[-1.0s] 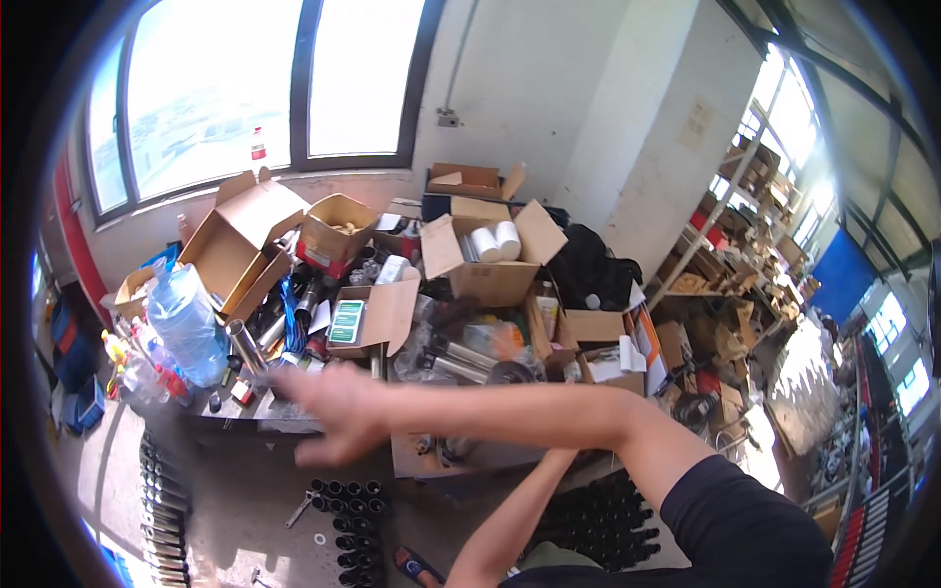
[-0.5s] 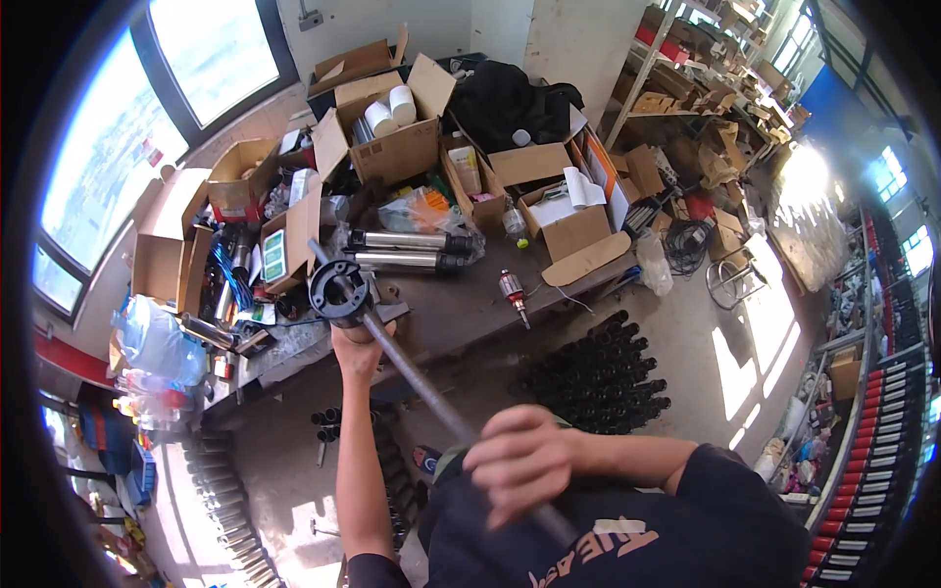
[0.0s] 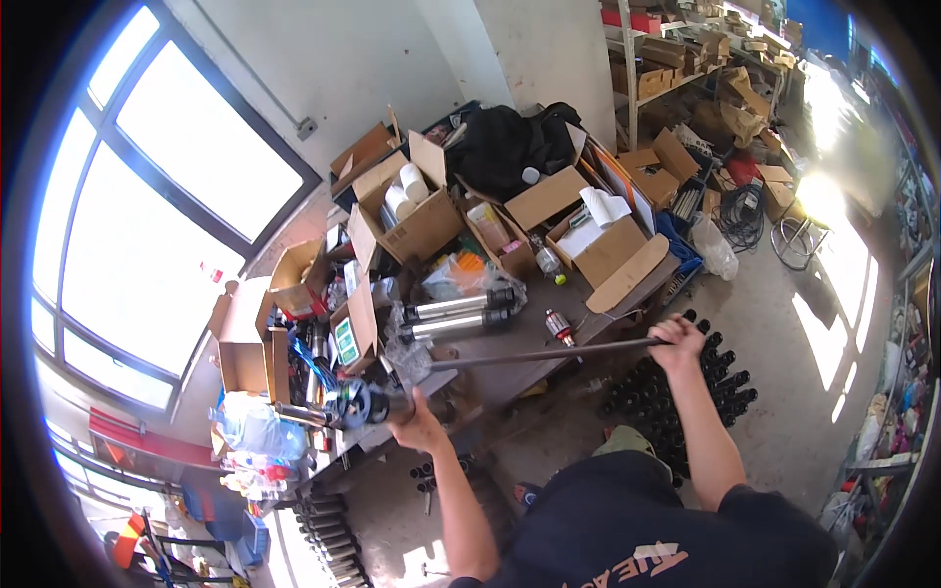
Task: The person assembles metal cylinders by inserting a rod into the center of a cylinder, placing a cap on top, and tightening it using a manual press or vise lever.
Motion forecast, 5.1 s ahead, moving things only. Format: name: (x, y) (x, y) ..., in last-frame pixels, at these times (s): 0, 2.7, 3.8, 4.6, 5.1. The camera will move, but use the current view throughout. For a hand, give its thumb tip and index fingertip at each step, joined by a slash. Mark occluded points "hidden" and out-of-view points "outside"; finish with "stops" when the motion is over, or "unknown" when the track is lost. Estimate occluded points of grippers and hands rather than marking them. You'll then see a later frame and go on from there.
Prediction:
long steel rod: (537, 354) (567, 384) (545, 370) (449, 348) (428, 370)
steel cylinder with black cap: (376, 404) (447, 365) (447, 365) (447, 365) hidden
steel cylinder with black cap: hidden (353, 506) (390, 381) (371, 380) (419, 367)
left hand: (410, 395)/(394, 408) (394, 505)/(359, 480) (413, 395)/(397, 373) (388, 384)/(367, 370) (426, 358)/(407, 348)
right hand: (673, 319)/(674, 321) (616, 373)/(608, 388) (638, 432)/(658, 436) (540, 393)/(531, 358) (362, 512)/(350, 518)

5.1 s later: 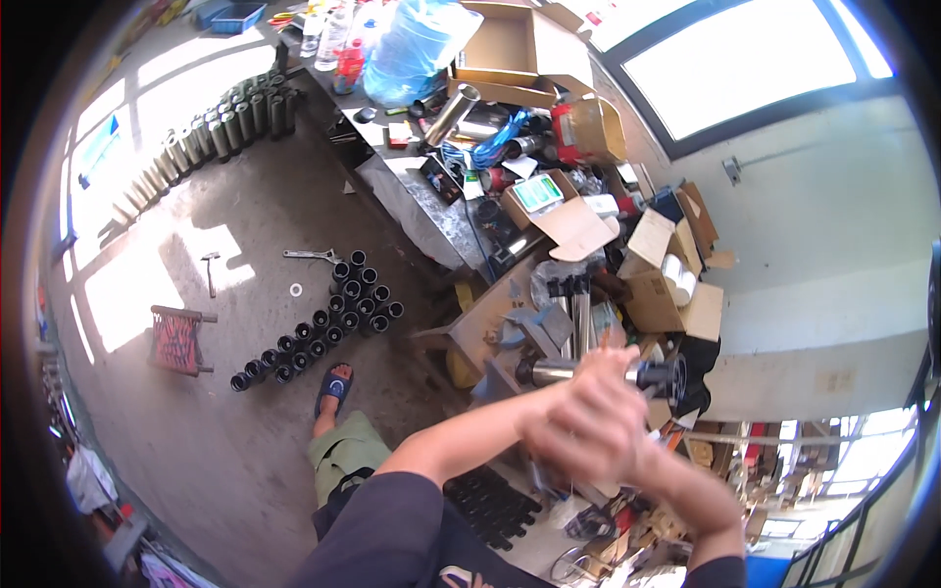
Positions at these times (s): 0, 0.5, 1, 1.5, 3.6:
long steel rod: (635, 412) (639, 412) (643, 412) (631, 388) (600, 325)
steel cylinder with black cap: (610, 376) (617, 394) (609, 344) (605, 360) (617, 344)
left hand: (631, 396)/(628, 365) (619, 397)/(618, 369) (613, 363)/(605, 333) (613, 371)/(607, 338) (613, 363)/(605, 330)
right hand: (556, 419)/(547, 406) (668, 362)/(661, 366) (616, 533)/(630, 517) (597, 196)/(595, 193) (698, 319)/(697, 323)

